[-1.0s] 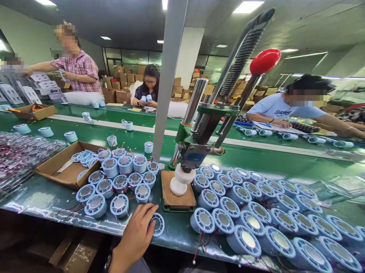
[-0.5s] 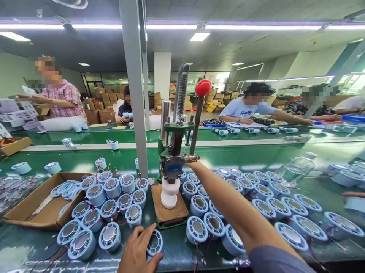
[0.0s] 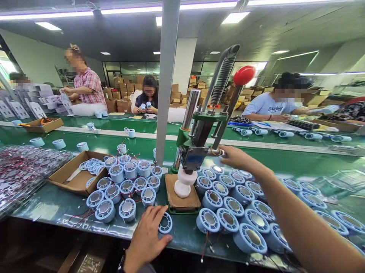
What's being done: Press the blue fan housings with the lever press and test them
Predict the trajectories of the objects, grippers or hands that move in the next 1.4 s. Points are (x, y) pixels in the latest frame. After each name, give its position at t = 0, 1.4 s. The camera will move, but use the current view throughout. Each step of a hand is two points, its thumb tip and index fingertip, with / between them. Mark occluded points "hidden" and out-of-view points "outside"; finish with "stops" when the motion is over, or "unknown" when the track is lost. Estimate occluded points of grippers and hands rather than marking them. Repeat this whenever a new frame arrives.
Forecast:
blue slotted ring cover: (164, 223) (179, 229)
left hand: (165, 235)/(167, 207) (177, 241)/(178, 209)
right hand: (218, 158)/(220, 156) (176, 240)/(177, 207)

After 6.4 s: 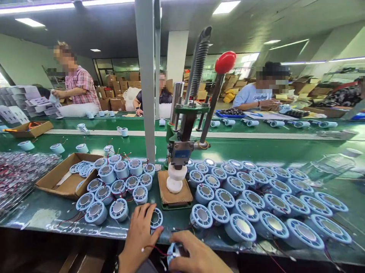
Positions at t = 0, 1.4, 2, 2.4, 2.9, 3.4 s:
blue slotted ring cover: (155, 218) (167, 219) (167, 218) (168, 218) (167, 218) (168, 177)
blue fan housing: hidden (167, 223) (167, 223) (168, 223) (167, 222) (167, 180)
left hand: (156, 225)/(156, 205) (162, 231)/(167, 201) (159, 231)/(169, 201) (161, 231)/(169, 202) (165, 234)/(167, 207) (172, 184)/(171, 169)

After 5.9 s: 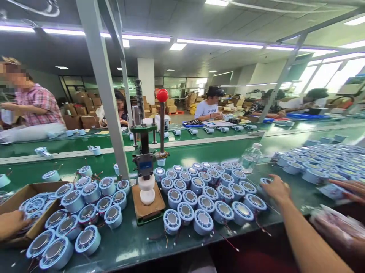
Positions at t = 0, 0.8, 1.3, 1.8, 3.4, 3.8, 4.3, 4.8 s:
press lever with red knob: (163, 118) (163, 118) (163, 118) (163, 118) (163, 118) (165, 119) (177, 192) (159, 120)
blue slotted ring cover: hidden (133, 242) (134, 242) (96, 262) (136, 222) (150, 194) (150, 194) (149, 191)
blue fan housing: hidden hidden (180, 235) (137, 237) (136, 227) (151, 198) (152, 197) (150, 194)

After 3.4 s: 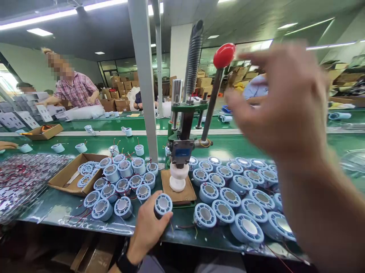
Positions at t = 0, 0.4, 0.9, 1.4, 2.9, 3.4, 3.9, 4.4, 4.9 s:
press lever with red knob: (214, 91) (212, 95) (221, 190) (208, 96) (212, 93) stops
blue slotted ring cover: (164, 203) (179, 181) (179, 181) (178, 177) outside outside outside outside hidden
blue fan housing: (163, 207) (179, 184) (179, 184) (178, 181) outside outside outside outside hidden
blue slotted ring cover: hidden hidden hidden hidden hidden hidden (159, 220) (158, 220) (145, 220)
blue fan housing: hidden hidden hidden hidden hidden hidden hidden (182, 246) (161, 216)
left hand: (166, 210)/(162, 192) (184, 181)/(180, 168) (184, 187)/(175, 165) (182, 188)/(173, 164) unknown
right hand: (223, 96)/(223, 71) (224, 42)/(204, 64) (248, 231)/(241, 221) (211, 89)/(219, 61) outside (192, 145)/(195, 141) (208, 146)/(208, 137) (193, 262)/(167, 248) (164, 229)/(161, 203)

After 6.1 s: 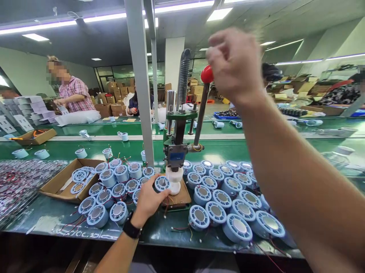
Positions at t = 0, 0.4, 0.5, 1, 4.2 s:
press lever with red knob: (202, 105) (202, 106) (206, 109) (226, 125) (207, 99)
blue slotted ring cover: (162, 183) (174, 184) (173, 185) (174, 183) hidden
blue fan housing: (162, 187) (174, 187) (173, 188) (173, 187) hidden
left hand: (169, 192)/(165, 177) (180, 187)/(176, 173) (178, 189)/(172, 169) (178, 190)/(168, 169) (154, 230)/(157, 205)
right hand: (210, 59)/(209, 57) (209, 62)/(196, 71) unknown

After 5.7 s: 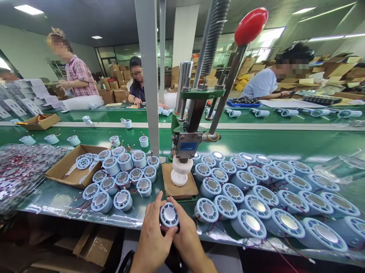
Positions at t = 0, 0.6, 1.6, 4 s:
press lever with red knob: (232, 72) (222, 82) (227, 189) (215, 96)
blue slotted ring cover: (169, 214) (168, 183) (178, 175) hidden
blue fan housing: (169, 218) (168, 187) (178, 178) hidden
left hand: (168, 224)/(162, 193) (174, 193)/(168, 176) (184, 181)/(175, 160) unknown
right hand: (166, 223)/(166, 197) outside/(233, 11) (279, 267)/(255, 263) (277, 160)/(278, 150)

